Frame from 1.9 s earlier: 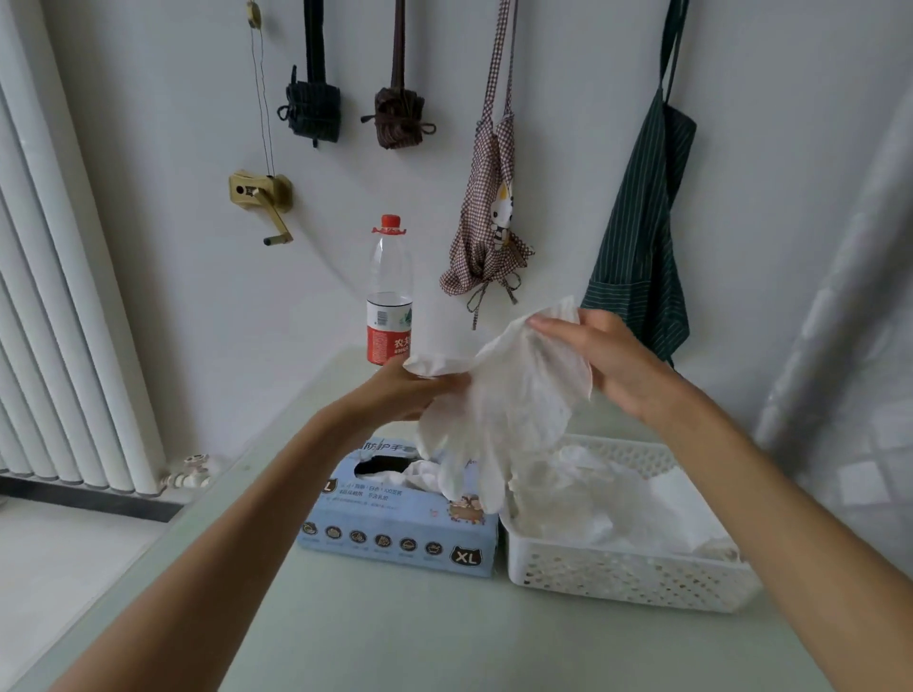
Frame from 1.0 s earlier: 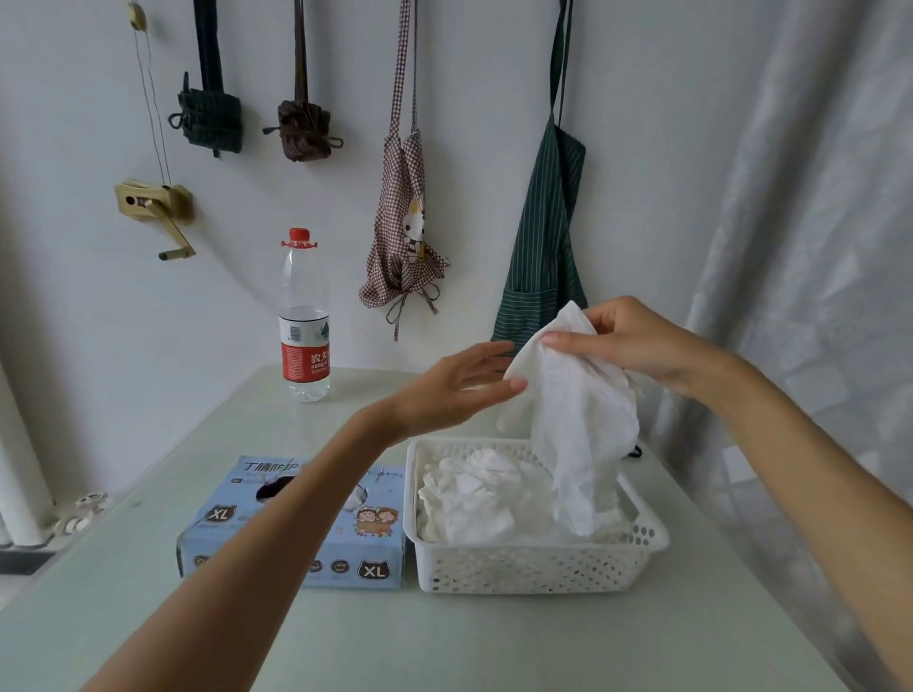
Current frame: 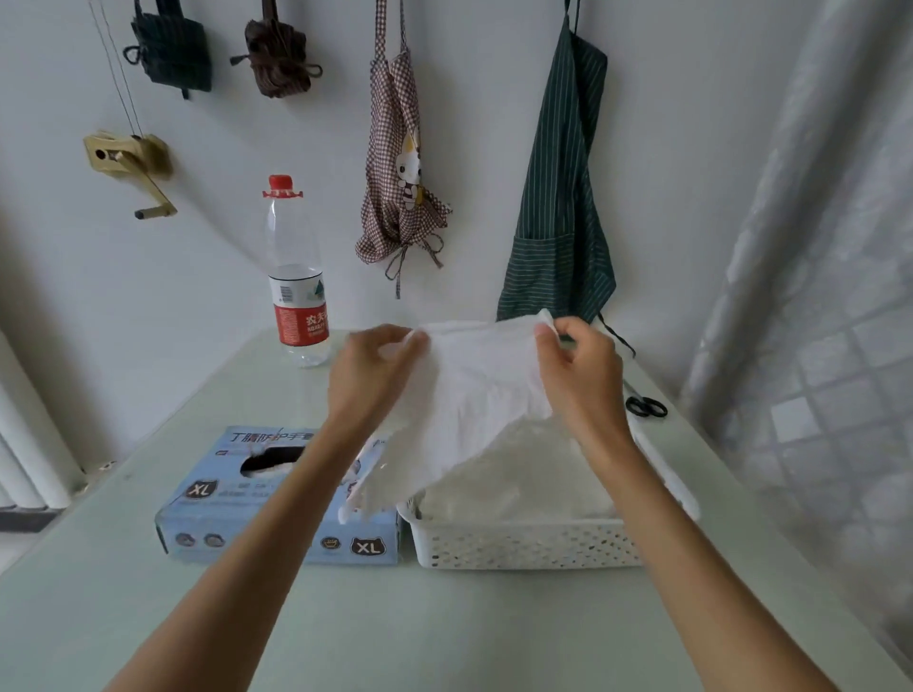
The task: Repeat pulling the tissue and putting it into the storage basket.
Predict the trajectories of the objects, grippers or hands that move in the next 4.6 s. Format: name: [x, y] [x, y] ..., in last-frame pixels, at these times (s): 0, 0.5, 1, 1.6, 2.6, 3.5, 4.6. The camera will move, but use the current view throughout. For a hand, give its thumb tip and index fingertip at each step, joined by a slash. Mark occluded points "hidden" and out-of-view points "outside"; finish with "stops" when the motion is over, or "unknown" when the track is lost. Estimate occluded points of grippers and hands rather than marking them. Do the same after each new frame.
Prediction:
white disposable glove: [464, 392] [528, 465] [520, 468] stops
white disposable glove: [316, 467] [316, 467] [316, 467] [316, 467] [317, 466] [318, 426] [444, 314]
left hand: [423, 329]/[423, 337] [525, 389]/[505, 372] [507, 507]/[507, 423] [500, 511]/[503, 418] [273, 519]/[252, 430] [298, 430]/[279, 360] [389, 288]/[406, 307]
right hand: [544, 321]/[537, 336] [610, 402]/[614, 404] [538, 502]/[544, 435] [556, 501]/[549, 432] [341, 449]/[342, 439] [300, 376]/[299, 376] [497, 192]/[497, 220]

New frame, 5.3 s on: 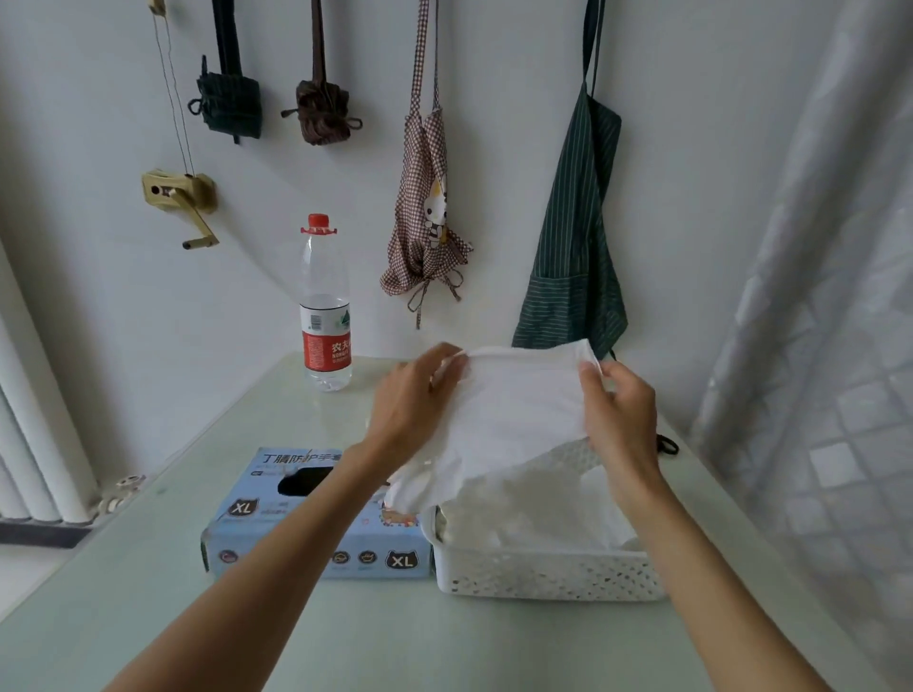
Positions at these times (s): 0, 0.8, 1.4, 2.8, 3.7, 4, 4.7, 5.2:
white disposable glove: [499, 414] [540, 496] [534, 501] [554, 508] stops
white disposable glove: hidden hidden [364, 489] [336, 479] [342, 466] [324, 452] [385, 374] [512, 426]
left hand: [462, 355]/[463, 352] [512, 413]/[514, 413] [519, 540]/[512, 459] [311, 523]/[277, 448] [320, 450]/[315, 424] [314, 400]/[313, 396] [313, 364]/[315, 378] [511, 356]/[490, 339]
right hand: [585, 361]/[576, 386] [618, 452]/[620, 425] [556, 536]/[572, 483] [345, 453]/[349, 453] [330, 428]/[344, 409] [332, 424]/[343, 413] [420, 311]/[416, 313] [482, 313]/[506, 331]

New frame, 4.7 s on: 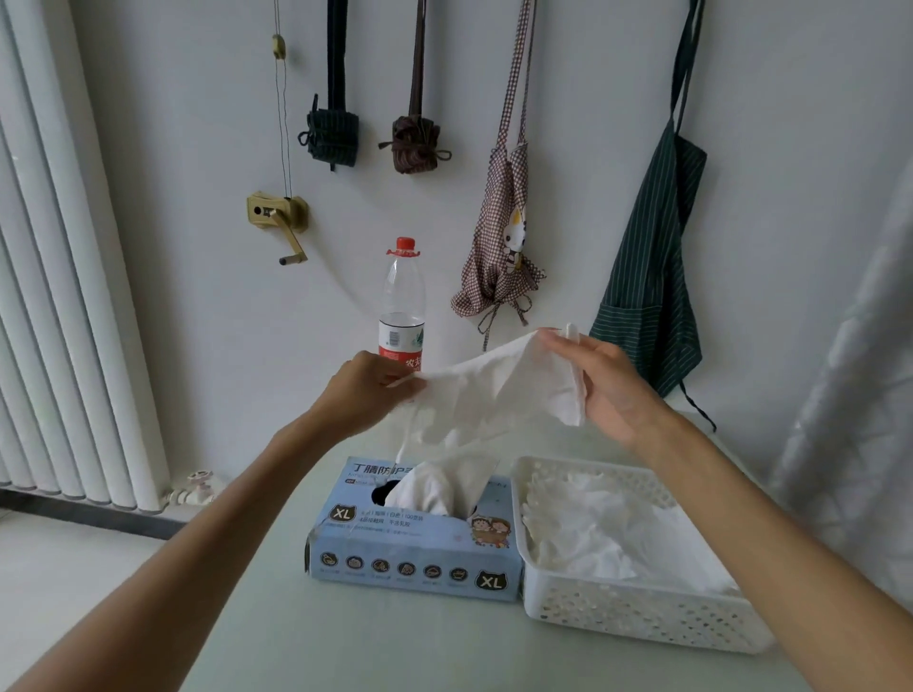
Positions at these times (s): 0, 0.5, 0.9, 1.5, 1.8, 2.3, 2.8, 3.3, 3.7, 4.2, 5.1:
white disposable glove: [492, 395] [629, 456] [674, 443] [597, 496] [628, 533] [631, 537] [629, 537] [621, 535] stops
white disposable glove: [435, 488] [435, 488] [435, 488] [435, 488] [435, 488] [435, 488] [435, 488] [438, 483] [441, 478] [472, 474] [459, 488]
left hand: [421, 381]/[420, 393] [627, 387]/[598, 368] [602, 396]/[610, 414] [592, 425]/[583, 428] [648, 475]/[628, 455] [615, 501]/[624, 476] [612, 575]/[600, 501] [527, 496]/[529, 453] [421, 529]/[388, 462] [427, 518]/[396, 450] [421, 460]/[434, 450]
right hand: [537, 338]/[528, 339] [605, 344]/[626, 363] [680, 343]/[721, 381] [659, 439]/[674, 476] [706, 478]/[723, 502] [683, 498]/[672, 474] [654, 582]/[653, 524] [618, 476]/[614, 469] [475, 440]/[483, 451] [483, 429]/[472, 419] [463, 474]/[459, 452]

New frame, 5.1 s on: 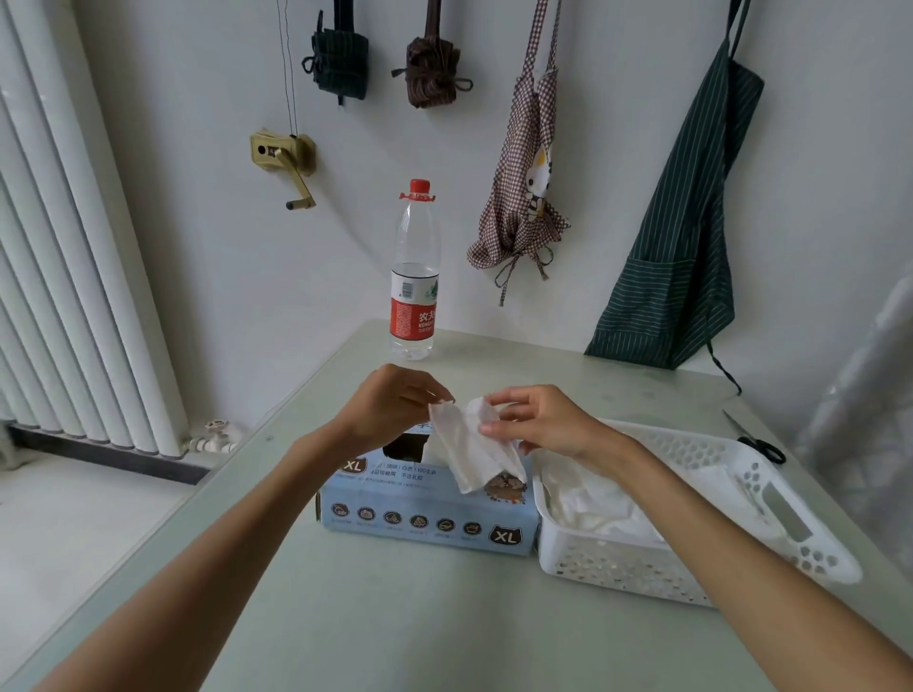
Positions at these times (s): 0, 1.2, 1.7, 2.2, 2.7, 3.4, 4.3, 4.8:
white disposable glove: [474, 444] [676, 438] [719, 419] [611, 411] [653, 489] [640, 495] stops
white disposable glove: hidden [449, 457] [449, 457] [449, 457] [449, 457] [449, 457] [449, 457] [451, 394]
left hand: [434, 414]/[449, 404] [674, 380]/[671, 375] [619, 378]/[627, 401] [573, 326]/[566, 331] [646, 411]/[637, 394] [625, 537]/[619, 458] [429, 484]/[392, 413] [421, 487]/[387, 419]
right hand: [479, 429]/[475, 407] [689, 294]/[664, 300] [770, 287]/[757, 299] [705, 352]/[687, 361] [736, 449]/[747, 436] [658, 527]/[664, 467] [479, 449]/[469, 418] [487, 353]/[488, 367]

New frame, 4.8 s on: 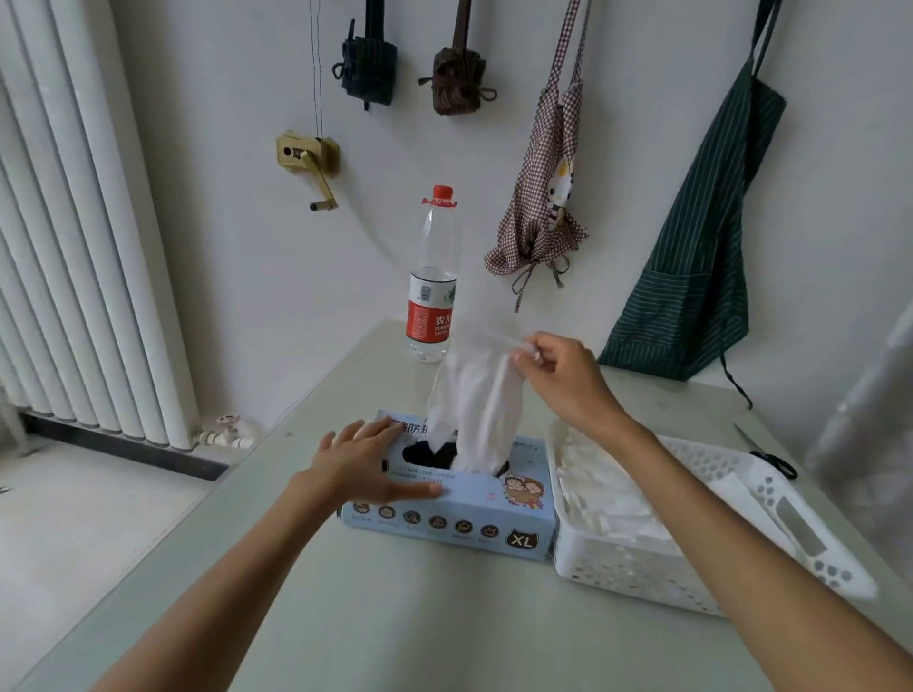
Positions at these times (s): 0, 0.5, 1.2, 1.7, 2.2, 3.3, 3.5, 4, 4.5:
white disposable glove: [475, 397] [475, 419] [480, 360] [513, 327] [617, 321] [650, 472] [673, 484] [671, 482] [667, 494]
left hand: [442, 487]/[406, 419] [445, 465]/[411, 392] [467, 374]/[467, 353] [492, 330]/[484, 339] [596, 318]/[593, 338] [616, 420]/[604, 429] [642, 425]/[621, 426] [662, 488]/[636, 444] [668, 544]/[600, 494]
right hand: [511, 358]/[511, 373] [487, 384]/[474, 390] [506, 342]/[498, 339] [540, 306]/[540, 316] [648, 298]/[646, 302] [716, 449]/[711, 463] [747, 459]/[743, 467] [692, 466]/[693, 440] [706, 498]/[702, 463]

